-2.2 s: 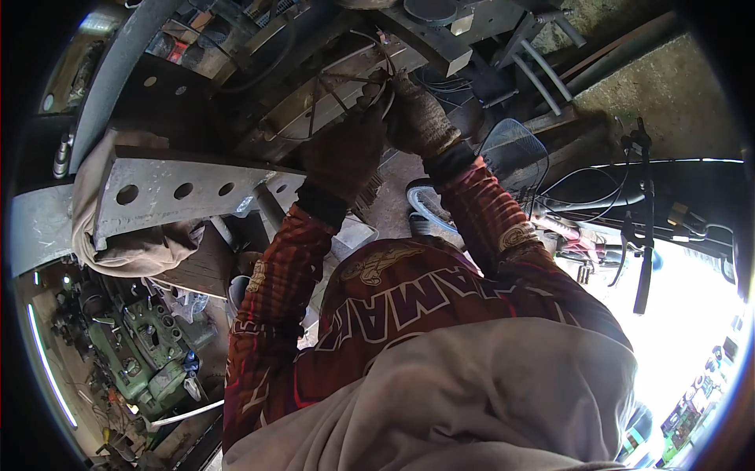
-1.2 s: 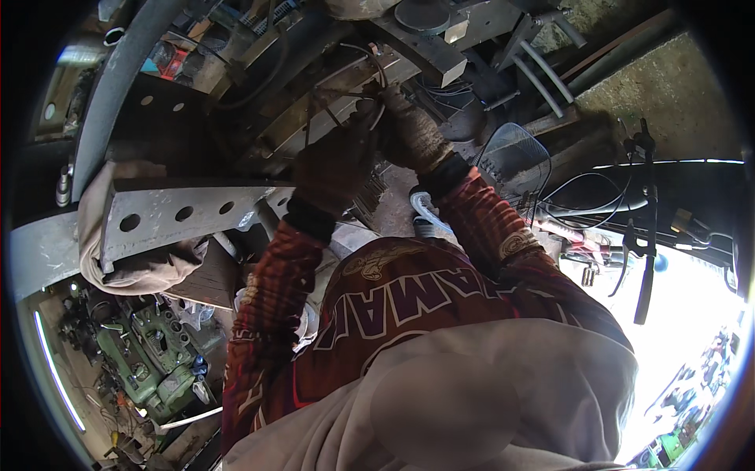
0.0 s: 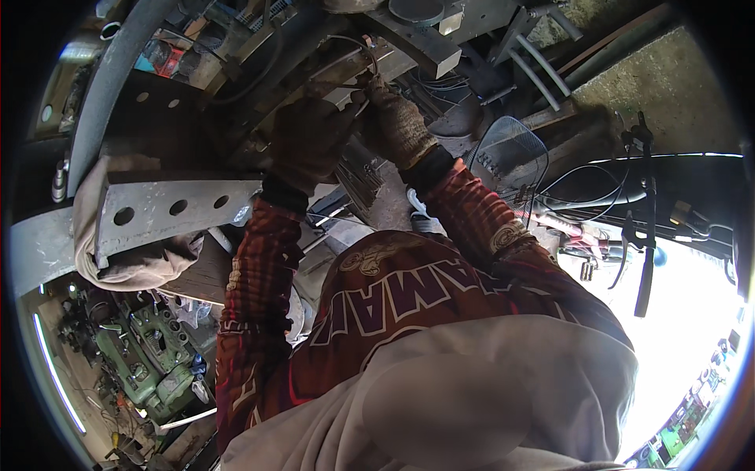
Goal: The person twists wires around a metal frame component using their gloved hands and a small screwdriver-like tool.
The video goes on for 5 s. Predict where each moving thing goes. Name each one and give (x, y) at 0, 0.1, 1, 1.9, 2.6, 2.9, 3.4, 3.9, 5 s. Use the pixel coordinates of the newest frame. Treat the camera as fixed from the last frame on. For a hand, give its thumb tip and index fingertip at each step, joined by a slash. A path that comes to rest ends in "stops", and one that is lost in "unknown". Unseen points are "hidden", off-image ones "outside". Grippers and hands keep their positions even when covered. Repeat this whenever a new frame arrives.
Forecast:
thin curved metal strip: (375, 73) (377, 73) (378, 71) (381, 98) (407, 101) (406, 98) (404, 95) (398, 90) (216, 288)
left hand: (357, 125)/(360, 102) (361, 126)/(362, 106) (366, 123)/(363, 108) (327, 154)/(339, 135) (386, 162)/(389, 142) (338, 172)/(352, 147) (388, 173)/(382, 149) (370, 158)/(371, 146) (247, 332)/(242, 322)
right hand: (373, 85)/(357, 86) (378, 82)/(359, 82) (362, 110)/(357, 92) (372, 104)/(357, 112) (404, 108)/(393, 108) (369, 166)/(361, 140) (405, 97)/(395, 109) (389, 115)/(388, 99) (319, 212)/(320, 210)

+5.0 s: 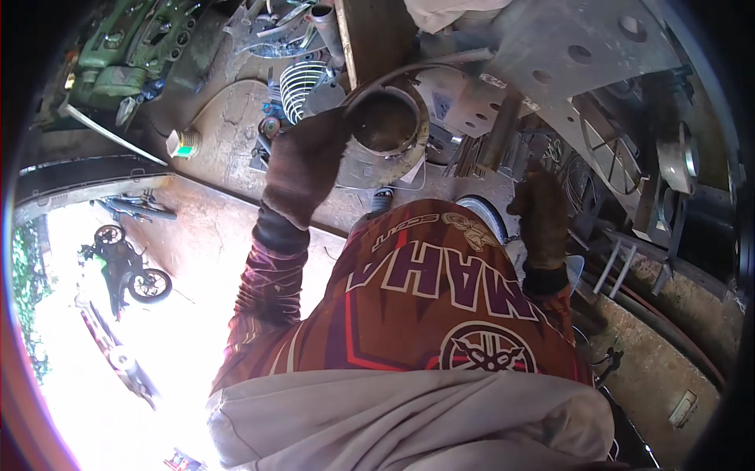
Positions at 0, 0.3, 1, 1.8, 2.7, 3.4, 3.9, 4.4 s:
thin metal strip: hidden hidden hidden hidden (506, 197) (615, 236) (610, 222) (609, 225)
left hand: (353, 130)/(361, 117) (336, 121)/(335, 110) (510, 148)/(525, 113) (605, 156)/(610, 141) (591, 160)/(606, 135) (613, 144)/(616, 119) (612, 131)/(603, 110) (615, 132)/(599, 116)
right hand: (539, 175)/(526, 168) (506, 164)/(497, 162) (488, 206)/(470, 208) (507, 176)/(513, 176) (460, 221)/(463, 214) (563, 279)/(574, 266) (583, 263)/(594, 250) (585, 262)/(582, 253)

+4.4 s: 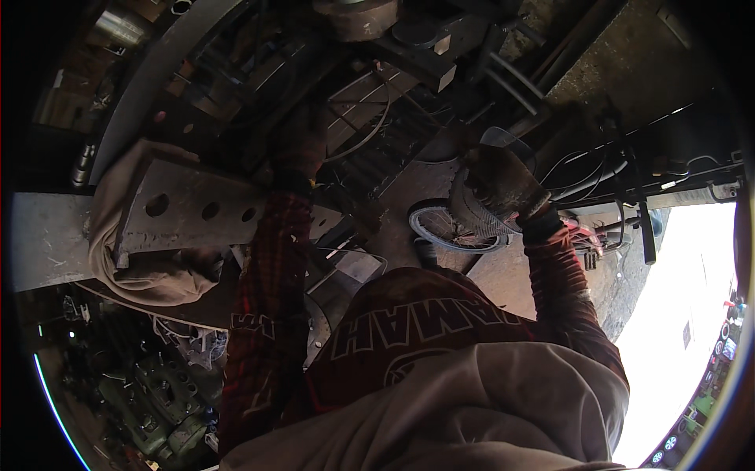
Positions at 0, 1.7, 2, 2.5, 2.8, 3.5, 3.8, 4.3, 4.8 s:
thin metal strip: (434, 120) (398, 122) (400, 107) (392, 110) (393, 97) (391, 95) (384, 86) (386, 86) (380, 125)
left hand: (324, 104)/(313, 113) (330, 111)/(321, 108) (328, 114)/(317, 108) (327, 114)/(318, 110) (326, 111)/(318, 107) (324, 116)/(316, 109) (323, 115)/(315, 111) (324, 128)/(326, 118) (391, 154)/(386, 135)
right hand: (466, 166)/(460, 160) (366, 181)/(368, 157) (394, 149)/(388, 142) (352, 156)/(351, 145) (377, 152)/(373, 138) (366, 124)/(363, 122) (363, 138)/(363, 130) (388, 100)/(369, 111) (369, 205)/(370, 176)

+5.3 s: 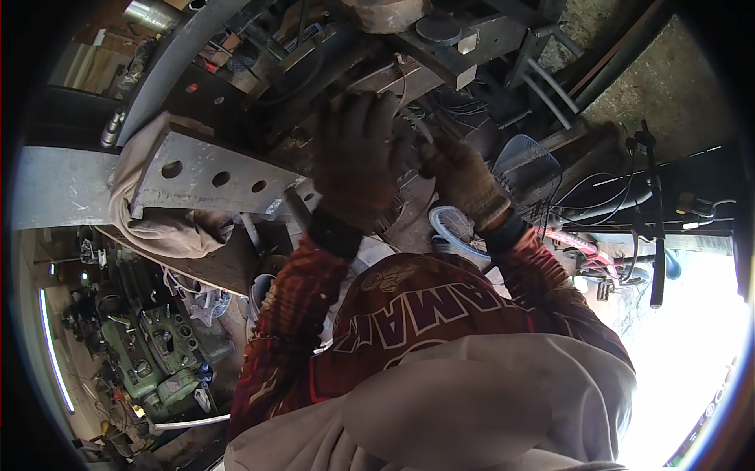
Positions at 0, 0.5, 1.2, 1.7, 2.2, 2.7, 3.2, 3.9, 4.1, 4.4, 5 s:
thin metal strip: (422, 130) (438, 118) (430, 110) (406, 87) stops
left hand: (405, 139)/(400, 101) (437, 177)/(430, 139) (428, 172)/(427, 142) (362, 163)/(379, 137) (383, 145)/(388, 124) (397, 136)/(394, 124) (380, 134)/(395, 104) (399, 124)/(391, 113) (406, 121)/(397, 104) (400, 125)/(394, 104) (408, 121)/(394, 106)
right hand: (418, 153)/(419, 154) (433, 154)/(431, 138) (431, 119)/(423, 124) (422, 82)/(388, 92) (429, 73)/(395, 85) (418, 72)/(394, 89) (398, 94)/(385, 95) (411, 85)/(392, 89) (409, 89)/(393, 92) (394, 121)/(390, 98) (395, 125)/(393, 98)

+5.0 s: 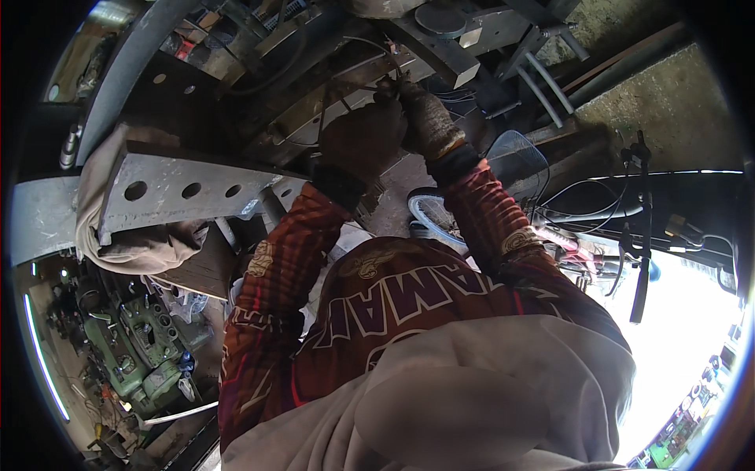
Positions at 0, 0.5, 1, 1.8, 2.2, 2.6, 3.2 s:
thin metal strip: (398, 73) (400, 79) (393, 101) (410, 115) (425, 104) (400, 107) hidden
left hand: (399, 118)/(383, 99) (403, 124)/(389, 105) (360, 153)/(352, 148) (391, 153)/(387, 112) (400, 167)/(401, 138) (357, 155)/(362, 138) (410, 157)/(413, 153)
right hand: (383, 119)/(382, 88) (396, 102)/(390, 79) (389, 100)/(387, 101) (400, 144)/(398, 136) (412, 132)/(409, 122) (387, 109)/(375, 116) (418, 132)/(408, 111)

